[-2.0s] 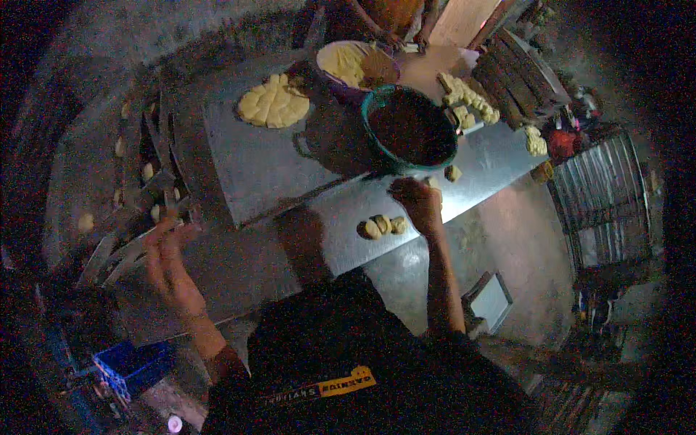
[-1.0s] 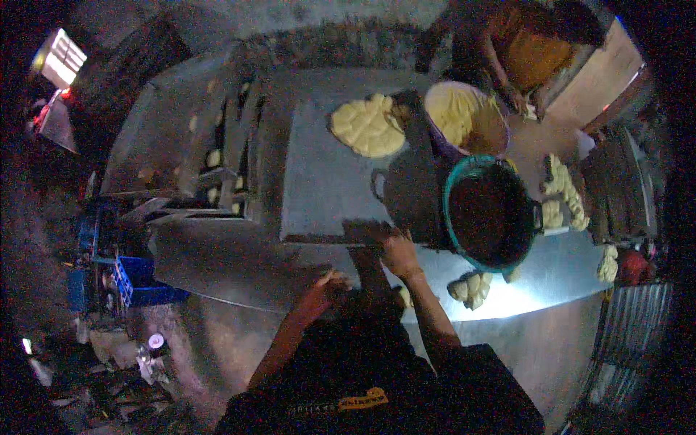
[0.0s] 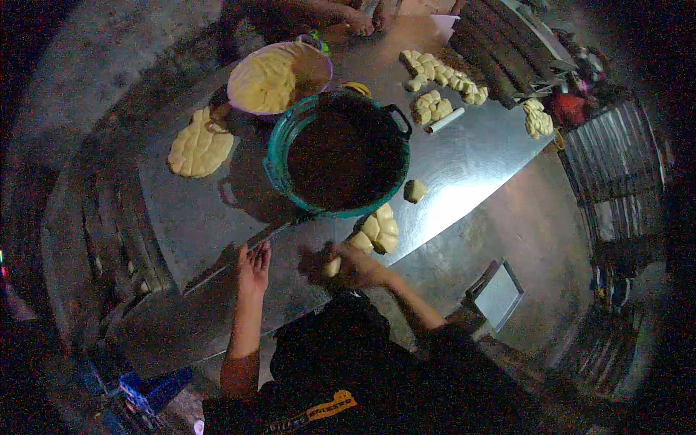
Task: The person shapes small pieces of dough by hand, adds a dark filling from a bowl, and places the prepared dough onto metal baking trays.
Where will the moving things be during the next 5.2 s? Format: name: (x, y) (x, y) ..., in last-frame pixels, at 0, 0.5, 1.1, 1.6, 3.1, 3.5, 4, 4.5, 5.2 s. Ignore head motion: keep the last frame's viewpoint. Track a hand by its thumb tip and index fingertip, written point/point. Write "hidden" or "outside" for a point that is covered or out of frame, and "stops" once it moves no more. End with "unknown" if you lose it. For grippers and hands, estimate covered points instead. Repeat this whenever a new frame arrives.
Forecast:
metal baking tray: (217, 190) (218, 204) (234, 273) (249, 323) (236, 149) stops
large segmented dough round: (200, 147) (211, 153) (234, 223) (271, 299) (235, 178) stops
bunch of small dough scraps: (334, 264) (395, 216) (459, 161) stops
small dough piece: hidden hidden hidden hidden (216, 256) (216, 256) (216, 256) (210, 229) (267, 252)
left hand: (238, 247)/(250, 245) (250, 268)/(259, 268) (257, 352)/(259, 349) (238, 394)/(234, 395) (272, 396)/(267, 391) (237, 344)/(233, 336) (280, 295)/(266, 289) (247, 277)/(245, 268) (254, 263)/(256, 252)
right hand: (338, 271)/(326, 247) (465, 175)/(473, 151) (324, 186)/(320, 170) (280, 254)/(272, 243) (255, 277)/(257, 269) (259, 268)/(240, 233) (222, 249)/(217, 230) (218, 230)/(213, 220) (272, 266)/(261, 245)

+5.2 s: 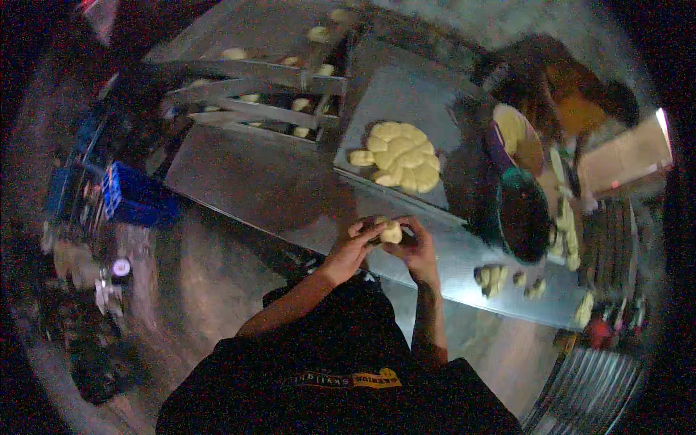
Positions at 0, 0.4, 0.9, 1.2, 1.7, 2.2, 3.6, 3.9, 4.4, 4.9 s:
small dough piece: (390, 232) (458, 268) (454, 296) (452, 308) (514, 243) (520, 242) (387, 230) (407, 242) (424, 239) (440, 256)
left hand: (375, 227)/(379, 221) (455, 287)/(460, 257) (480, 326)/(494, 307) (476, 310)/(485, 274) (464, 291)/(443, 229) (455, 286)/(437, 235) (376, 253)/(379, 239) (405, 242)/(407, 221) (417, 231)/(421, 221) (443, 257)/(440, 240)
right hand: (386, 245)/(395, 223) (460, 286)/(477, 270) (452, 303)/(450, 301) (490, 309)/(474, 310) (518, 246)/(514, 231) (518, 243)/(518, 223) (395, 245)/(393, 225) (427, 263)/(421, 251) (474, 248)/(479, 233) (455, 262)/(457, 252)

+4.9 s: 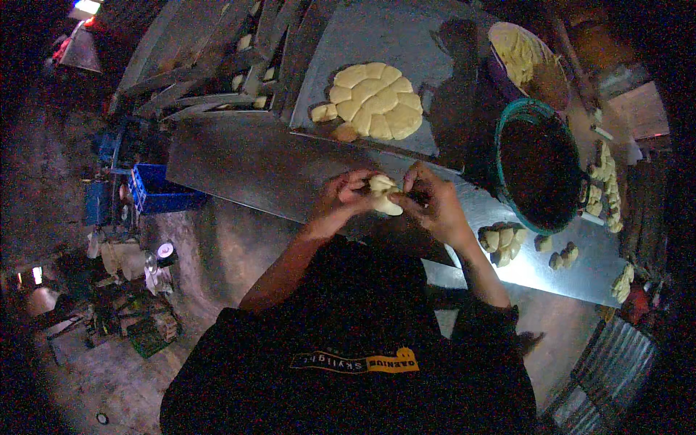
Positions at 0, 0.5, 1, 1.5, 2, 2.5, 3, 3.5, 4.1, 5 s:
small dough piece: (384, 195) (349, 194) (322, 207) (309, 186) (227, 161) (201, 27) (190, 35) stops
small dough piece: (323, 112) (323, 112) (323, 112) (323, 112) (323, 112) (323, 112) (323, 112) (323, 112) (323, 112) (340, 118)
left hand: (378, 195)/(380, 178) (342, 183)/(349, 184) (319, 214)/(329, 197) (285, 180)/(306, 176) (220, 188)/(229, 161) (200, 196)/(210, 182) (207, 186)/(217, 173) (224, 166)/(206, 136) (288, 156)/(306, 163) (228, 188)/(247, 182)
right hand: (397, 200)/(399, 190) (363, 204)/(357, 186) (331, 221)/(325, 208) (292, 231)/(284, 210) (220, 164)/(216, 145) (202, 28)/(196, 19) (188, 35)/(170, 32) (263, 177)/(247, 167) (315, 197)/(318, 185) (345, 127)/(336, 124)

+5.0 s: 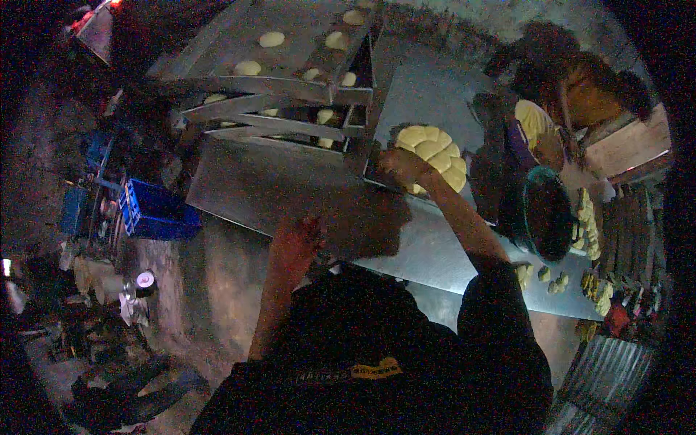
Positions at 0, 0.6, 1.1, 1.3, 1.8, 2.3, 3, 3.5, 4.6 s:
small dough piece: (387, 163) (394, 205) (460, 274) (475, 274) (535, 218) (514, 219) (518, 209) (420, 225) (453, 236)
left hand: (284, 218)/(307, 213) (387, 214)/(387, 192) (471, 293)/(484, 278) (482, 302)/(504, 276) (518, 259)/(491, 185) (468, 252)/(434, 196) (456, 236)/(457, 219) (402, 224)/(408, 218) (455, 233)/(451, 224)
right hand: (389, 172)/(380, 168) (394, 225)/(407, 195) (456, 279)/(473, 263) (480, 273)/(474, 272) (545, 215)/(531, 214) (517, 226)/(514, 209) (522, 207)/(513, 199) (437, 218)/(429, 215) (477, 241)/(479, 224)

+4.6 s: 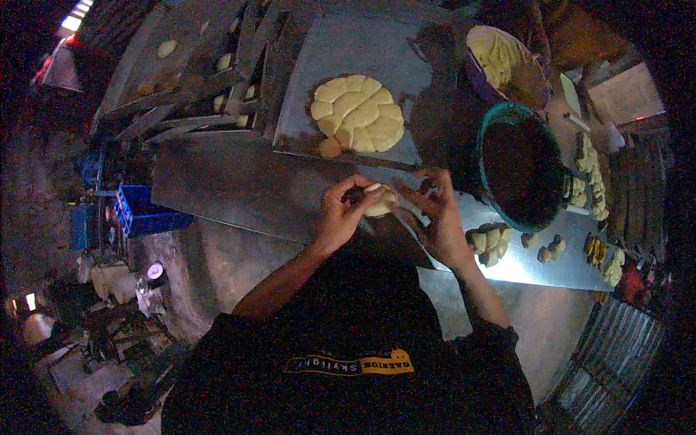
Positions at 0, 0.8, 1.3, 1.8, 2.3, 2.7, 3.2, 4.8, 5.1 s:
small dough piece: (378, 200) (329, 220) (216, 197) outside (187, 16) stops
small dough piece: (331, 147) (331, 147) (331, 147) (331, 147) (331, 147) (331, 147) (338, 135) (490, 177) (495, 183)
left hand: (377, 196)/(373, 186) (326, 217)/(325, 189) (202, 188)/(205, 163) (159, 225)/(169, 206) (161, 241)/(167, 225) (171, 215)/(181, 198) (252, 154)/(272, 142) (451, 245)/(412, 161) (420, 228)/(403, 172)
right hand: (400, 206)/(400, 184) (316, 211)/(313, 198) (230, 202)/(213, 186) outside outside (306, 40)/(313, 39) (342, 131)/(353, 122) (492, 176)/(484, 159) (497, 179)/(491, 163)

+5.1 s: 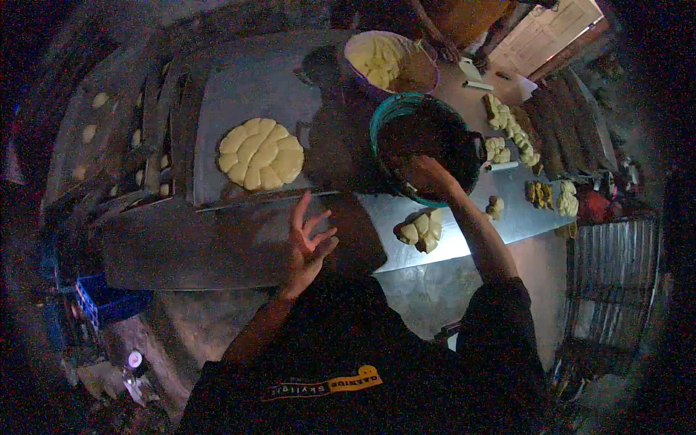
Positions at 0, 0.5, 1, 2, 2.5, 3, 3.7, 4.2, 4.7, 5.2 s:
small dough piece: (405, 174) (317, 210) (275, 210) (266, 234) (237, 253) (164, 266) (129, 72) (123, 71) (123, 71) (134, 66)
left hand: (337, 241)/(307, 197) (303, 211)/(310, 197) (284, 227)/(272, 208) (255, 225)/(263, 219) (250, 264)/(245, 240) (148, 259)/(147, 241) (125, 324)/(119, 318) (121, 296)/(121, 286) (54, 203)/(57, 188) (136, 71)/(137, 62)
right hand: (406, 170)/(396, 158) (331, 192)/(319, 181) (299, 219)/(275, 199) (279, 233)/(271, 217) (236, 258)/(232, 247) (176, 272)/(159, 262) (130, 63)/(131, 58) (159, 29)/(166, 24) (310, 137)/(310, 129) (412, 259)/(414, 249)

